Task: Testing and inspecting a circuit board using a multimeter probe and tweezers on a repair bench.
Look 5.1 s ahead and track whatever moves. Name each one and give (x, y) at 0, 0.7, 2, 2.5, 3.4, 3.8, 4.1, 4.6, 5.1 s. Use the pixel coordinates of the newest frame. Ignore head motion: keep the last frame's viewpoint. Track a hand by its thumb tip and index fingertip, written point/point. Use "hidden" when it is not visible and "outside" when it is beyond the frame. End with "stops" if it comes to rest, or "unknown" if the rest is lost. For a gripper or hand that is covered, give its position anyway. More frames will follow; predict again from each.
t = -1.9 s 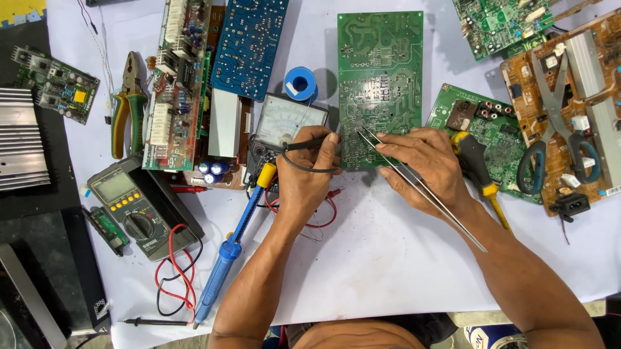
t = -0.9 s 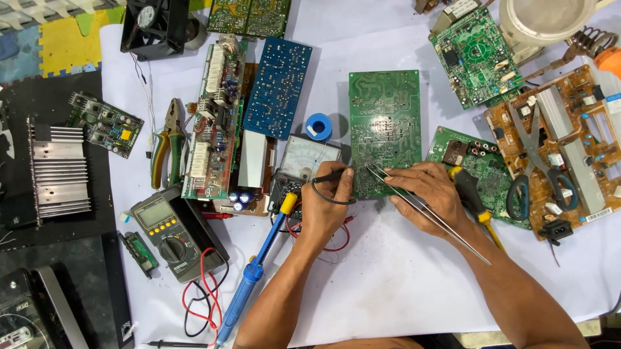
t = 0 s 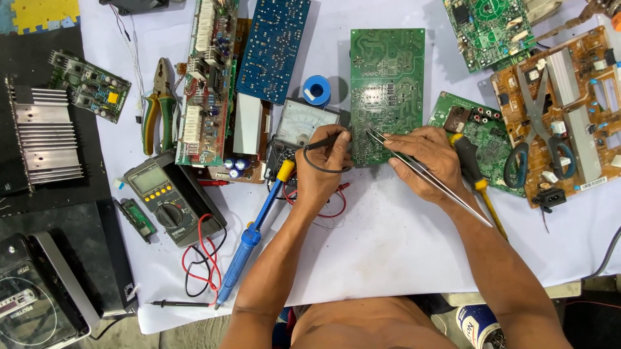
black multimeter probe: (323, 142) (327, 143) (330, 146) (335, 146) (326, 145) stops
left hand: (347, 133)/(346, 130) (351, 135)/(350, 131) (357, 139)/(355, 136) (357, 137)/(355, 130) (349, 134)/(350, 134) (348, 135)/(351, 137) (349, 139)/(351, 141) stops
right hand: (388, 157)/(384, 146) (385, 160)/(382, 145) (389, 163)/(385, 151) (384, 159)/(384, 143) (386, 165)/(383, 152) (387, 167)/(383, 154) (392, 173)/(386, 160) stops

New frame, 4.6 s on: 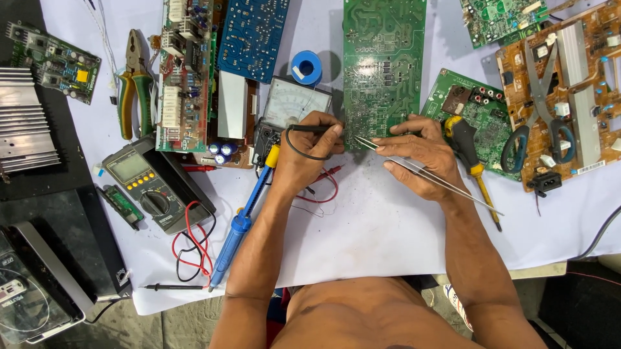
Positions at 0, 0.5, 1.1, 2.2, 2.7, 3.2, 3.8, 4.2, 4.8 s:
long metal tweezers: (428, 174) (425, 174) (429, 174) (427, 173) (424, 174) (425, 174) (410, 177) (414, 174) (413, 169)
right hand: (384, 162)/(378, 151) (383, 163)/(377, 150) (383, 164)/(377, 152) (383, 162)/(378, 148) (380, 165)/(375, 151) (381, 160)/(376, 143) (371, 162)/(367, 143) (375, 154)/(374, 137) (376, 148)/(378, 130)

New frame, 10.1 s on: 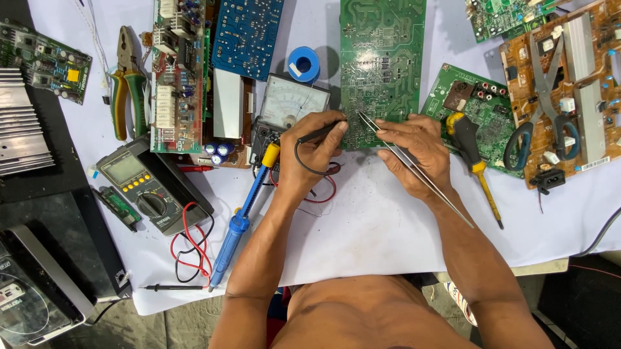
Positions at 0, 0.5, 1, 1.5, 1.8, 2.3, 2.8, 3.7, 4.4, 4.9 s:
long metal tweezers: (416, 170) (423, 172) (429, 176) (434, 183) (438, 183) (433, 183) (437, 190) (437, 190) (423, 190) (414, 188)
black multimeter probe: (318, 132) (314, 132) (316, 132) (322, 138) (322, 137) (322, 137) (324, 148) (317, 149) (317, 148) (316, 143)
left hand: (346, 123)/(344, 114) (344, 125)/(344, 119) (346, 130)/(345, 123) (349, 136)/(346, 128) (348, 133)/(348, 125) (348, 133)/(347, 124) (351, 145)/(350, 133) (347, 146)/(344, 137) (345, 145)/(341, 137) (347, 141)/(346, 131)
right hand: (376, 152)/(377, 133) (380, 158)/(379, 145) (384, 161)/(380, 150) (387, 167)/(383, 158) (391, 163)/(387, 156) (391, 161)/(387, 151) (391, 169)/(387, 160) (388, 171)/(384, 161) (378, 170)/(378, 159) (371, 170)/(372, 152)

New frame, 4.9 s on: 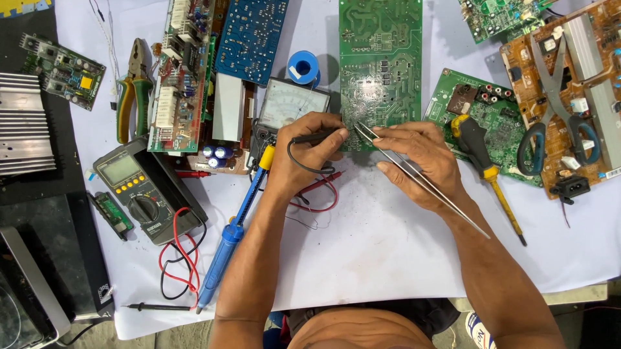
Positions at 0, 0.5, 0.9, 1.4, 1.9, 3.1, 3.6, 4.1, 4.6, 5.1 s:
long metal tweezers: (422, 179) (423, 177) (410, 175) (412, 176) (415, 172) (405, 171) (407, 171) (413, 172) stops
left hand: (348, 132)/(347, 123) (349, 129)/(347, 122) (348, 125)/(347, 118) (345, 123)/(344, 117) (340, 119)/(341, 115) stops
right hand: (374, 162)/(375, 142) (378, 157)/(377, 137) (374, 155)/(376, 129) (372, 159)/(372, 135) (377, 152)/(378, 128) (370, 156)/(372, 126) (370, 159)/(374, 128) (373, 157)/(373, 133) (375, 153)/(376, 127) (373, 156)/(373, 128)

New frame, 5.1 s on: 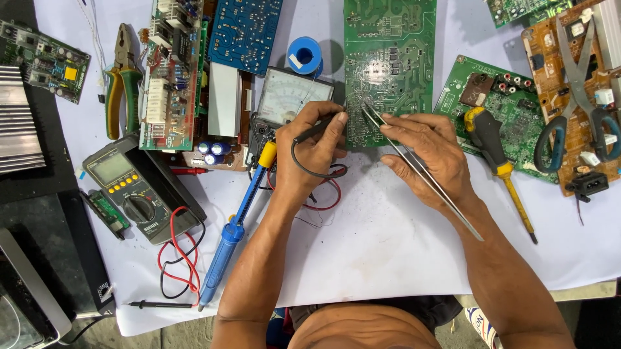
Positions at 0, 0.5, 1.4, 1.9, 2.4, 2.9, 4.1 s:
long metal tweezers: (422, 172) (426, 172) (427, 184) (432, 185) (439, 188) (441, 189) (427, 168)
left hand: (344, 116)/(343, 110) (343, 117)/(344, 114) (344, 119)/(345, 119) (345, 126)/(344, 125) (342, 127)/(342, 128) (343, 127)/(343, 128) (344, 117)/(342, 116)
right hand: (380, 157)/(381, 126) (384, 154)/(385, 129) (384, 165)/(378, 149) (387, 164)/(382, 148) (390, 170)/(386, 157) (393, 163)/(388, 151) (386, 150)/(386, 126)

